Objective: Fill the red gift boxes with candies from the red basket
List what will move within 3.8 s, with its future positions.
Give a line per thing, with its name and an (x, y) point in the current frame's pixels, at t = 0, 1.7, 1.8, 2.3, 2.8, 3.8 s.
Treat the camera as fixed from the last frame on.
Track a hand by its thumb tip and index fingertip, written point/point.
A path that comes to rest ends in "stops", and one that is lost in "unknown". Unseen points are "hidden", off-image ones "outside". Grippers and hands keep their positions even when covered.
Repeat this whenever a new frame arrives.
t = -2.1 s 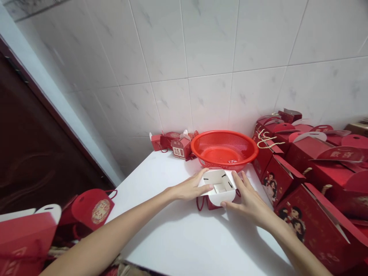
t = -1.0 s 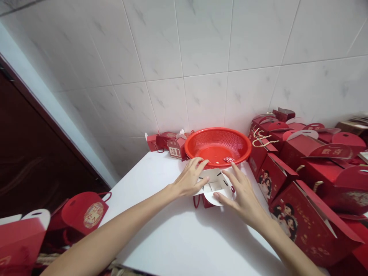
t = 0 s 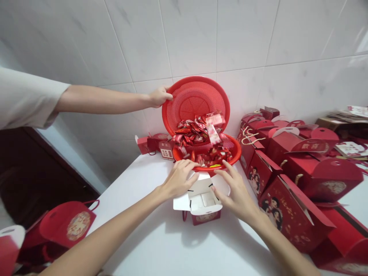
left hand: (197, 173)/(200, 168) (209, 156)/(206, 161) (209, 154)/(207, 158) (206, 146)/(205, 148) (203, 140)/(204, 143) (207, 165)/(208, 157)
right hand: (214, 185)/(213, 173) (213, 210)/(192, 214) (200, 247)/(176, 256) unknown

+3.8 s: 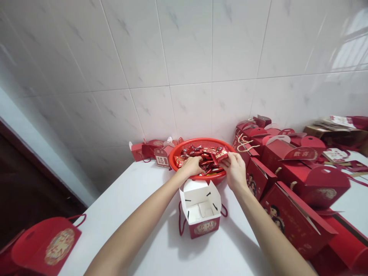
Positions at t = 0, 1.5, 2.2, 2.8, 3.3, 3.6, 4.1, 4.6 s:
red gift box with round gold emblem: (201, 212) (201, 212) (201, 212) (202, 215) (206, 222) stops
red candy packet: (219, 156) (219, 166) (209, 178) (201, 203) hidden hidden hidden hidden
small red wrapped candies: (201, 163) (185, 162) (198, 215) (198, 215) hidden hidden hidden hidden
left hand: (204, 173)/(205, 164) (190, 158)/(190, 161) (191, 190)/(191, 193) (193, 191)/(182, 202) (196, 208)/(197, 191) (197, 209)/(195, 189) (202, 205)/(200, 204) (201, 220)/(199, 204)
right hand: (226, 150)/(228, 156) (215, 163)/(212, 161) (204, 173)/(204, 169) (214, 192)/(214, 189) (211, 212)/(206, 205) (214, 227)/(205, 205) (213, 199)/(211, 197) (215, 194)/(211, 191)

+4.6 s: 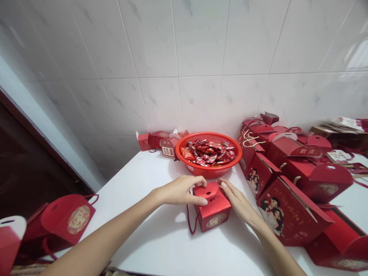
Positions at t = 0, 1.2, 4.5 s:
left hand: (208, 204)/(205, 191) (208, 183)/(213, 180) (174, 147)/(177, 144)
right hand: (221, 183)/(216, 181) (205, 204)/(211, 194) (351, 222)/(330, 197)

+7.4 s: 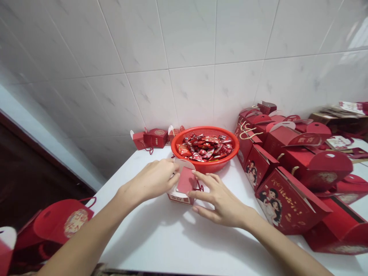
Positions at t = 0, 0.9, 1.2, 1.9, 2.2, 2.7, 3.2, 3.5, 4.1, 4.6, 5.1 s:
pinkish-red gift box with rectangular label: (184, 185) (204, 193) (204, 196) (205, 200) (201, 198) stops
red and white candy packet: hidden hidden hidden hidden hidden (222, 143) (236, 159) (244, 160) (242, 163) (240, 163) (249, 160)
long pink candy packet: hidden hidden hidden hidden hidden hidden hidden hidden hidden (221, 143) (237, 159)
left hand: (176, 173)/(174, 182) (202, 198)/(197, 188) (203, 208)/(197, 168) (208, 196)/(203, 175) (215, 150)/(219, 147) (221, 142)/(222, 144) (220, 162)/(223, 165) (206, 145)/(211, 147) (211, 152)/(215, 149) (213, 144)/(218, 141) (219, 145)/(222, 150)
right hand: (194, 207)/(189, 198) (199, 205)/(203, 188) (208, 220)/(208, 181) (214, 224)/(204, 185) (211, 180)/(206, 176) (236, 159)/(226, 163) (236, 160)/(227, 159) (243, 157)/(240, 156) (239, 159)/(237, 159) (241, 158)/(232, 155) (249, 155)/(243, 153)

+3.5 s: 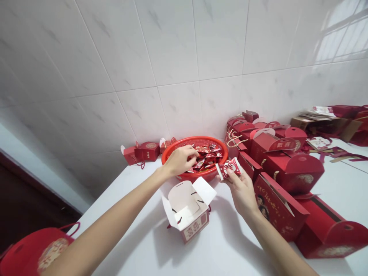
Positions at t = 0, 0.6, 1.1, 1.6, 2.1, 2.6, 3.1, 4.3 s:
red and white candy packet: (229, 169) (228, 173) (224, 173) (232, 169) (229, 172) (227, 175) (220, 177) (187, 193)
long pink candy packet: hidden hidden (208, 154) (221, 170) (218, 178) (219, 179) (212, 184) (183, 204)
small red and white wrapped candy: hidden hidden hidden hidden (201, 162) (197, 163) (187, 222) hidden
left hand: (194, 157)/(199, 159) (202, 163)/(206, 159) (200, 156)/(205, 152) (206, 156)/(209, 161) (199, 168)/(206, 163) (196, 165)/(203, 155) unknown
right hand: (226, 167)/(225, 166) (223, 169)/(223, 169) (224, 168)/(218, 166) (231, 165)/(227, 163) (228, 168)/(227, 165) (226, 168)/(224, 163) (218, 171)/(216, 167) (188, 190)/(184, 192)

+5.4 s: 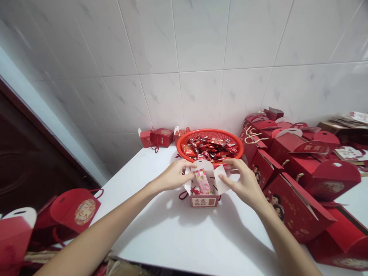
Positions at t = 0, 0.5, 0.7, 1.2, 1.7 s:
pinkish-red gift box with rectangular label: (204, 189) (208, 192) (208, 194) stops
left hand: (193, 175)/(199, 168) (196, 175)/(204, 165) (200, 180)/(204, 167) (201, 179)/(203, 164) (202, 183)/(205, 178)
right hand: (220, 173)/(221, 164) (212, 182)/(206, 180) (211, 184)/(206, 179) (212, 186)/(209, 179) (212, 185)/(208, 181)

